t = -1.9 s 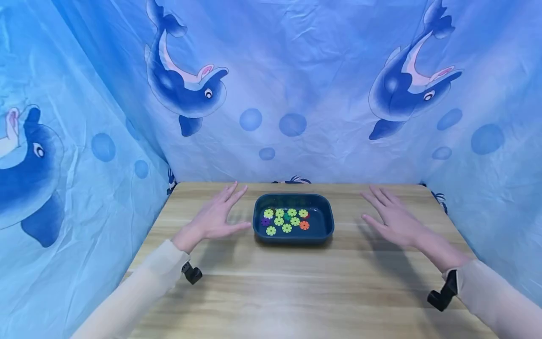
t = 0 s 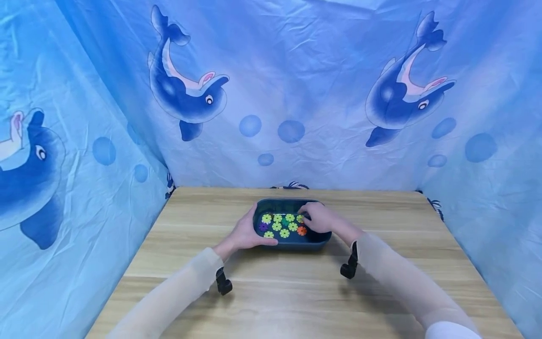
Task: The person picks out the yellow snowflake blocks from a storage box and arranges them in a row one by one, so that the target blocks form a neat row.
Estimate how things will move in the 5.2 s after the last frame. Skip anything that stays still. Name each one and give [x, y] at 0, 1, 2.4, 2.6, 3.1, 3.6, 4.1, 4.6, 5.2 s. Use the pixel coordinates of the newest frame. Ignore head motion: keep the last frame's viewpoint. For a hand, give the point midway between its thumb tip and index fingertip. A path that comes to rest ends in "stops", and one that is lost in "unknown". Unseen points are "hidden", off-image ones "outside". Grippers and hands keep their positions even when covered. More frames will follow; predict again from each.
yellow snowflake block: [301, 218] [301, 218] [340, 205] [340, 207] [340, 213] [338, 218] [338, 223] stops
right hand: [295, 217] [293, 220] [334, 209] [335, 211] [335, 216] [334, 221] [335, 226] [333, 228] [334, 220]

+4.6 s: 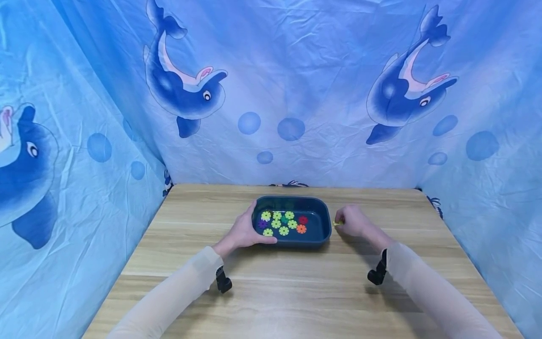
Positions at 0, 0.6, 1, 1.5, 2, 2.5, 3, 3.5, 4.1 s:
yellow snowflake block: [292, 224] [292, 224] [292, 224] [292, 224] [292, 224] [292, 224] [292, 224] [296, 217] [317, 201]
right hand: [333, 227] [333, 219] [325, 202] [309, 203] [292, 211] [285, 223] [285, 227] [288, 219] [311, 203]

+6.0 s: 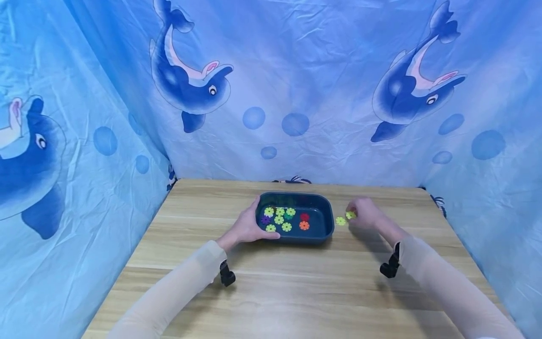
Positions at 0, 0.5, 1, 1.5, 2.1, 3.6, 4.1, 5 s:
yellow snowflake block: [290, 212] [290, 212] [290, 212] [290, 212] [290, 212] [290, 211] [293, 213] [302, 204]
right hand: [346, 218] [347, 223] [346, 224] [345, 216] [330, 197] [285, 215] [285, 219] [295, 208]

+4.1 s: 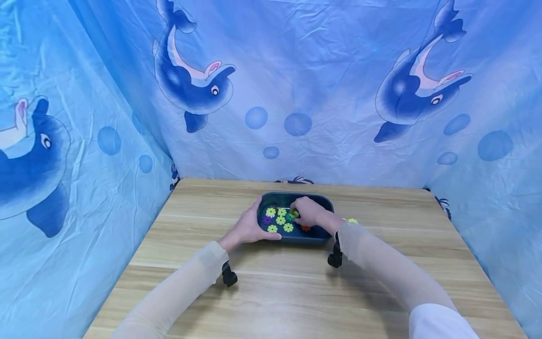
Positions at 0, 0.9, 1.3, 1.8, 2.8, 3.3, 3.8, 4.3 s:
yellow snowflake block: [295, 214] [305, 205] [325, 199] [353, 200] [362, 218] [362, 222] stops
right hand: [287, 219] [297, 208] [319, 202] [347, 202] [359, 221] [359, 225] [349, 209] [322, 201]

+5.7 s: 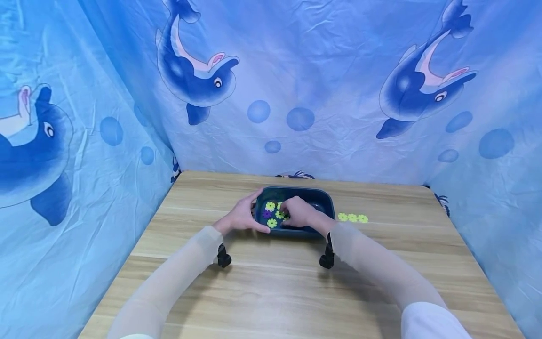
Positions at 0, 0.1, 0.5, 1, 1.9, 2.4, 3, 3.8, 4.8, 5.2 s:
yellow snowflake block: [286, 220] [286, 220] [287, 221] [290, 215] [322, 188] [344, 189] [362, 196] [371, 207] [373, 218] [372, 218]
right hand: [275, 220] [275, 221] [277, 224] [282, 219] [315, 191] [338, 191] [357, 199] [365, 211] [372, 221] [370, 221]

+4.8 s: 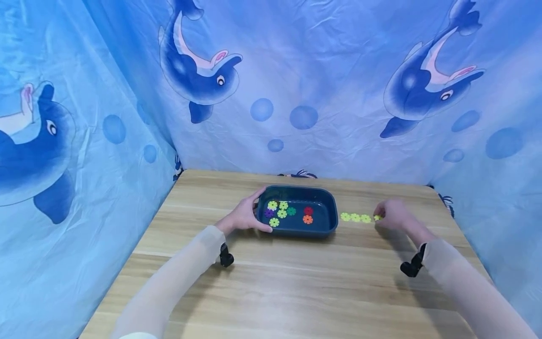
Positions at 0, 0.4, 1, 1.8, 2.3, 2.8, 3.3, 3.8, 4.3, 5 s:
yellow snowflake block: [274, 222] [274, 222] [274, 222] [274, 222] [274, 222] [274, 222] [274, 222] [274, 222] [277, 223] [286, 210]
right hand: [375, 221] [373, 221] [372, 221] [354, 198] [324, 193] [305, 199] [284, 210] [271, 222] [270, 226] [278, 214]

